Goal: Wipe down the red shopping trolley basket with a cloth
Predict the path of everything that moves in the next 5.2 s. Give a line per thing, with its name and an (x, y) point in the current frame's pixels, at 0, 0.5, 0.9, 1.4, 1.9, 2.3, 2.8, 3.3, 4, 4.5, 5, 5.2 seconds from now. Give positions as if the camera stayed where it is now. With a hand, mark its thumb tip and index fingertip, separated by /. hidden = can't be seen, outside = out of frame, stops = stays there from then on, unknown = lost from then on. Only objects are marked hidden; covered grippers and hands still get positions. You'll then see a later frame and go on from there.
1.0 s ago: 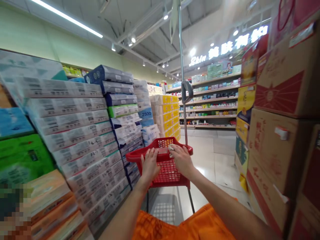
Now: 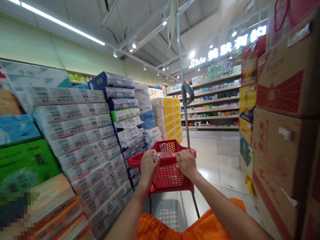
red shopping trolley: (165, 167) (166, 167) (167, 167) (169, 167) (169, 168) (169, 168) (166, 170) (166, 169) (163, 173) (167, 169) (168, 170) (172, 170)
small white cloth: (155, 155) (149, 157) (141, 157) (150, 157) (158, 155) (159, 154) (171, 153) (184, 153) (170, 155) (158, 153) (139, 157) (155, 156)
left hand: (157, 156)/(155, 150) (149, 159)/(148, 153) (143, 159)/(142, 154) (150, 160)/(149, 154) (160, 158)/(160, 151) (162, 158)/(161, 151) (174, 159)/(174, 152) (187, 160)/(186, 152) (171, 161)/(173, 155) (158, 160)/(159, 153) (144, 161)/(144, 155) (154, 163)/(155, 157)
right hand: (177, 154)/(177, 157) (180, 155)/(179, 157) (181, 155)/(179, 156) (184, 154)/(181, 155) (185, 154)/(181, 155) (185, 154)/(181, 155) (184, 156)/(180, 148) (195, 153)/(193, 145) (184, 154)/(183, 145) (183, 155)/(180, 147) (189, 155)/(185, 149) (192, 154)/(188, 147)

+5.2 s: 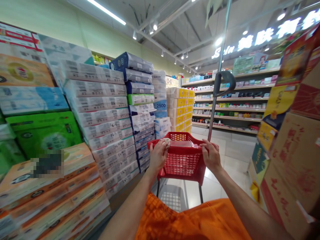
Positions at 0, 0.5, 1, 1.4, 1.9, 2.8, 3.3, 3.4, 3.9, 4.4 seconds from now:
small white cloth: (166, 143) (169, 142) (175, 141) (179, 141) (193, 144) (180, 140) (190, 141) (200, 143) (184, 140) (175, 139)
left hand: (164, 149)/(166, 144) (168, 149)/(170, 144) (173, 149)/(176, 143) (181, 148)/(183, 143) (193, 150)/(196, 146) (181, 147)/(182, 142) (194, 149)/(195, 144) (202, 151)/(205, 146) (182, 147)/(185, 141) (175, 147)/(176, 141)
right hand: (204, 147)/(201, 141) (206, 148)/(201, 144) (204, 149)/(200, 143) (204, 150)/(200, 144) (203, 151)/(199, 144) (205, 150)/(204, 141) (217, 148)/(218, 138) (216, 147)/(216, 138) (202, 146)/(200, 138) (197, 149)/(194, 142)

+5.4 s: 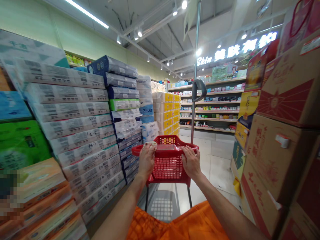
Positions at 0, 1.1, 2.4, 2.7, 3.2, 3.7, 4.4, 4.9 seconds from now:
small white cloth: (153, 145) (179, 147) (187, 149) (192, 146) (178, 146) hidden hidden (185, 158)
left hand: (152, 152)/(155, 146) (179, 152)/(179, 141) (165, 155)/(163, 146) (162, 156)/(159, 148) (168, 159)/(166, 153) (177, 165)/(177, 152) (177, 168)/(178, 155) (189, 157)/(193, 158)
right hand: (184, 155)/(180, 148) (184, 149)/(182, 141) (186, 151)/(182, 146) (193, 146)/(190, 142) (179, 147)/(175, 145) (187, 151)/(182, 151) (185, 157)/(180, 155) (190, 153)/(188, 151)

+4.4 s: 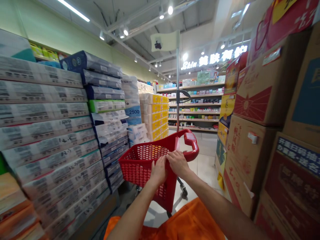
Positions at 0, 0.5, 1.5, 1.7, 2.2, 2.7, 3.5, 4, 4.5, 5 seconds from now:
red shopping trolley: (155, 167) (155, 167) (156, 167) (155, 166) (153, 167) (150, 167) (150, 171) (149, 172) (148, 172) (151, 171)
small white cloth: hidden (172, 160) (182, 159) hidden hidden hidden hidden (169, 151) (153, 163) (119, 177)
left hand: (165, 171)/(166, 157) (175, 158)/(179, 159) (156, 179)/(155, 164) (154, 179)/(153, 164) (151, 181)/(152, 165) (150, 182)/(150, 166) (141, 186)/(141, 170) (135, 188)/(133, 173) (152, 167)/(151, 161) (116, 182)/(117, 174)
right hand: (172, 159)/(167, 157) (176, 154)/(175, 152) (187, 164)/(179, 160) (185, 164)/(178, 160) (183, 165)/(176, 162) (181, 164)/(174, 161) (177, 151)/(173, 146) (169, 154)/(165, 151) (154, 164)/(151, 152) (162, 161)/(161, 159)

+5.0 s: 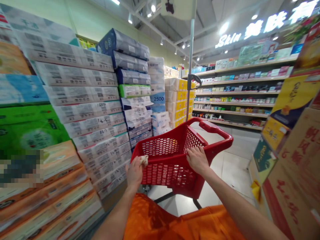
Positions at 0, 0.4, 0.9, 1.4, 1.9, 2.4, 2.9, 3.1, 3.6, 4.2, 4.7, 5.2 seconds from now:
red shopping trolley: (174, 161) (173, 162) (172, 162) (171, 162) (170, 161) (168, 162) (168, 162) (169, 162) (172, 159) (179, 158) stops
small white cloth: (143, 160) (144, 162) (148, 161) (175, 158) (190, 154) (199, 155) (206, 152) (202, 152) (189, 155) (157, 155) (148, 155) (150, 155)
left hand: (140, 165)/(141, 157) (139, 167)/(141, 158) (143, 166)/(145, 157) (168, 162)/(171, 154) (184, 158)/(187, 150) (192, 157)/(196, 150) (201, 154)/(205, 147) (194, 156)/(198, 149) (182, 158)/(187, 152) (154, 160)/(158, 153) (148, 159)/(150, 153) (146, 160)/(148, 153)
right hand: (187, 154)/(186, 151) (187, 156)/(185, 153) (188, 154)/(187, 148) (200, 149)/(198, 145) (205, 146)/(203, 140) (210, 146)/(209, 142) (210, 143)/(209, 138) (208, 144)/(207, 140) (210, 147)/(210, 149) (201, 152)/(200, 149) stops

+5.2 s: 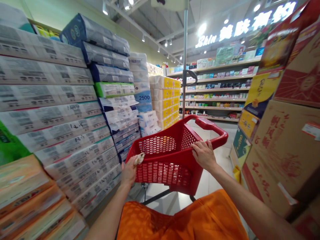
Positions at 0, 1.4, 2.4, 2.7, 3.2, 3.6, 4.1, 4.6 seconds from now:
small white cloth: (138, 159) (177, 153) (144, 176) (127, 185) (131, 183) (147, 181) (156, 174) (167, 166)
left hand: (135, 164)/(136, 157) (172, 160)/(176, 151) (141, 178)/(147, 173) (120, 188)/(129, 187) (123, 198)/(126, 196) (133, 189)/(134, 187) (148, 182)/(149, 178) (158, 180)/(158, 174)
right hand: (193, 149)/(190, 146) (196, 152)/(190, 144) (149, 194)/(144, 176) (130, 184)/(122, 182) (132, 189)/(129, 187) (146, 185)/(141, 182) (157, 178)/(151, 174) (170, 173)/(163, 169)

